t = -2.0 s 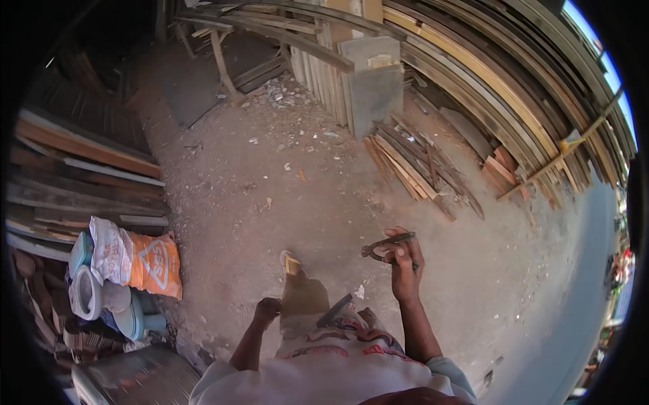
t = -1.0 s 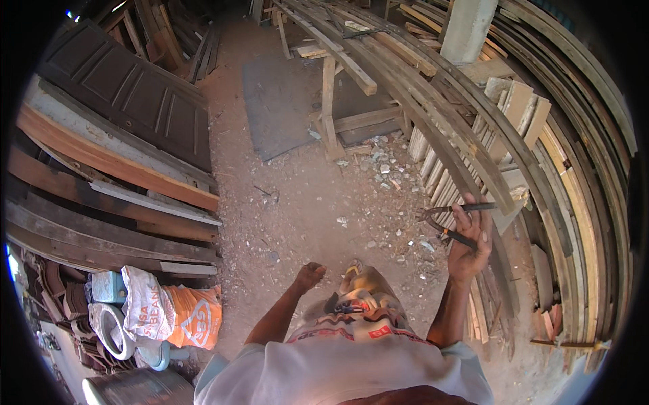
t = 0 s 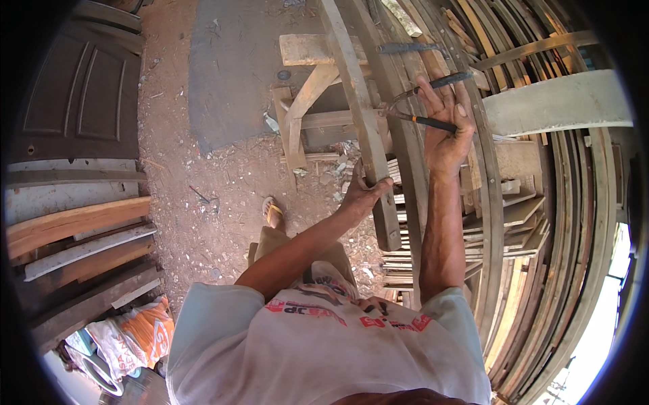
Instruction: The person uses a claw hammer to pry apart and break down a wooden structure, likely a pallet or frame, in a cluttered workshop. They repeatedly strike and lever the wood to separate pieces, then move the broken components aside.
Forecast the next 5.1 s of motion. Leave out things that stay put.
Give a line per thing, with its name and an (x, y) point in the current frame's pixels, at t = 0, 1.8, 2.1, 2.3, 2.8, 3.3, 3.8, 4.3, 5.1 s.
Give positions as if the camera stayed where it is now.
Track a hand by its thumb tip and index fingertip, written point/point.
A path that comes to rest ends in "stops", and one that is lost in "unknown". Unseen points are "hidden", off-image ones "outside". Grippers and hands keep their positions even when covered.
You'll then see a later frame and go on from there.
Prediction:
black-handled metal pincers: (418, 103) hidden hidden (361, 70) (406, 85) (390, 68) (394, 83) (395, 85) (371, 72)
long weathered wooden beam: (348, 66) (370, 149) (370, 139) (354, 80) (354, 78) (352, 72) (350, 75) (351, 75) (363, 112)
left hand: (392, 179)/(369, 159) (386, 160)/(372, 157) (387, 164)/(370, 159) (380, 159)/(359, 154) (385, 157)/(348, 155) (388, 158)/(358, 155) (386, 158)/(363, 152) (387, 157)/(366, 151) (386, 158)/(360, 157)

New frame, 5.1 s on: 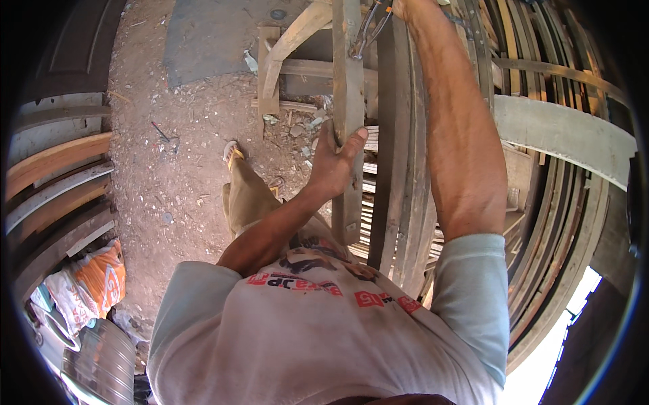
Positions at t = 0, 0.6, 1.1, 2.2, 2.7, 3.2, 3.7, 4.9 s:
black-handled metal pincers: (373, 22) (370, 11) (414, 36) (402, 98) (406, 92) (407, 114) (368, 119) (278, 166)
long weathered wooden beam: (348, 66) (351, 9) outside (330, 22) outside outside outside outside
left hand: (364, 130)/(333, 120) (357, 121)/(319, 111) (355, 123)/(323, 108) outside (384, 45)/(395, 3) (374, 124)/(389, 107) outside outside
right hand: outside outside outside (438, 121)/(435, 113) (442, 131)/(439, 120) (464, 111)/(414, 124) (395, 141)/(380, 173) (294, 201)/(306, 203)

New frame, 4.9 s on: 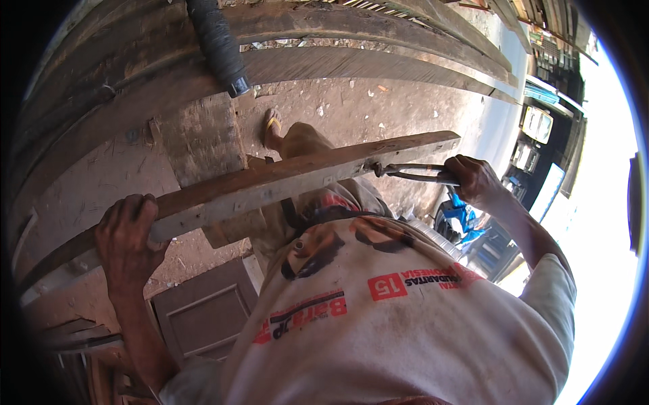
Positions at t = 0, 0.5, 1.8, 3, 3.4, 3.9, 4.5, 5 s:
black-handled metal pincers: (416, 172) (411, 167) (361, 226) (363, 227) (348, 221) (335, 218) (338, 218) (347, 216)
long weathered wooden beam: (228, 194) (228, 191) (203, 193) (212, 193) (206, 184) (205, 187) (208, 170) (199, 176)
left hand: (157, 233)/(150, 203) (154, 234)/(148, 199) (159, 226)/(162, 186) (151, 247)/(142, 201) (140, 253)/(118, 223) (139, 254)/(120, 226) (135, 247)/(114, 218) (135, 250)/(115, 220)
right hand: (445, 177)/(448, 171) (437, 167)/(442, 163) (373, 258)/(358, 234) (362, 245)/(352, 260) (336, 243)/(329, 259) (313, 233)/(297, 244) (336, 240)/(315, 231) (352, 240)/(334, 222)

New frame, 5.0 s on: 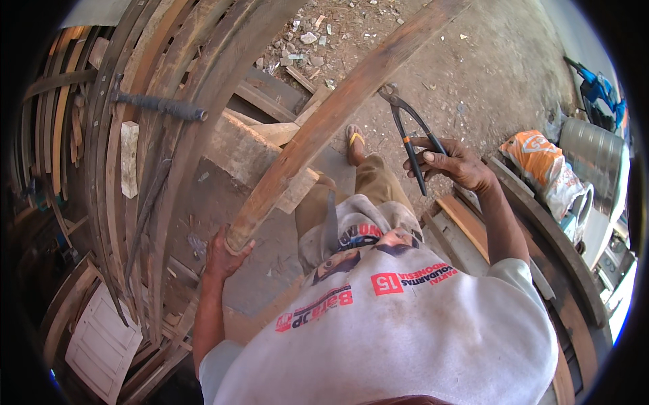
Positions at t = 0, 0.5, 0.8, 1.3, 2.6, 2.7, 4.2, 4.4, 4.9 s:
black-handled metal pincers: (411, 132) (415, 126) (412, 132) (393, 139) (404, 136) (405, 135) (401, 133) (390, 133) (361, 123)
right hand: (426, 154)/(411, 146) (432, 151)/(418, 139) (423, 155)/(410, 166) (383, 165)/(383, 188) (419, 162)/(398, 151) (423, 160)/(400, 151) (411, 150)/(410, 179) (390, 153)/(380, 180) (343, 141)/(324, 157)

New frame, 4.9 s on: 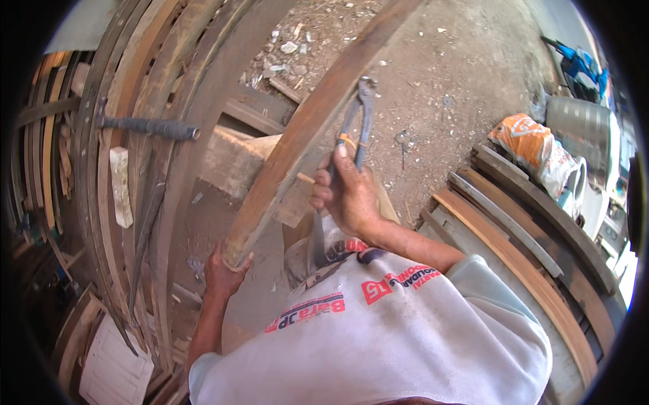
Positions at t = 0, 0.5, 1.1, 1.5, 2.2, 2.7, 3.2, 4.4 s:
black-handled metal pincers: (356, 127) (356, 131) (380, 133) (385, 149) (387, 117) (395, 120) (361, 128) (364, 133)
long weathered wooden beam: (272, 180) (271, 153) (274, 173) (271, 175) (269, 180) (273, 187) (269, 189) (267, 186)
left hand: (250, 256)/(229, 245) (248, 246)/(232, 229) (248, 258)/(225, 250) (253, 254)/(230, 247) (252, 253)/(224, 238) (251, 260)/(230, 251) (253, 254)/(232, 246) (248, 261)/(229, 251)
right hand: (340, 147)/(322, 166) (352, 156)/(340, 155) (409, 162)/(377, 150) (405, 178)/(381, 156) (406, 144)/(387, 123) (401, 139)/(395, 146) (351, 143)/(344, 160) (367, 154)/(357, 141)

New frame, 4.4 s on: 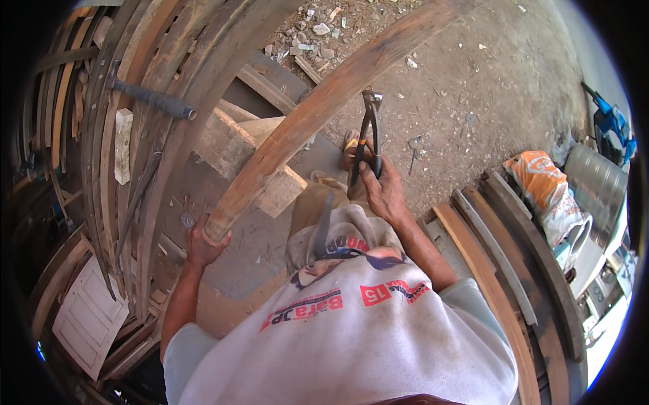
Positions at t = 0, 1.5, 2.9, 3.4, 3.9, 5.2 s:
black-handled metal pincers: (367, 140) (388, 132) (371, 144) (372, 146) (403, 129) (411, 136)
right hand: (365, 162)/(359, 147) (395, 155)/(388, 146) (377, 164)/(361, 149) (381, 162)/(357, 158) (413, 144)/(413, 155) (426, 152)/(407, 148)

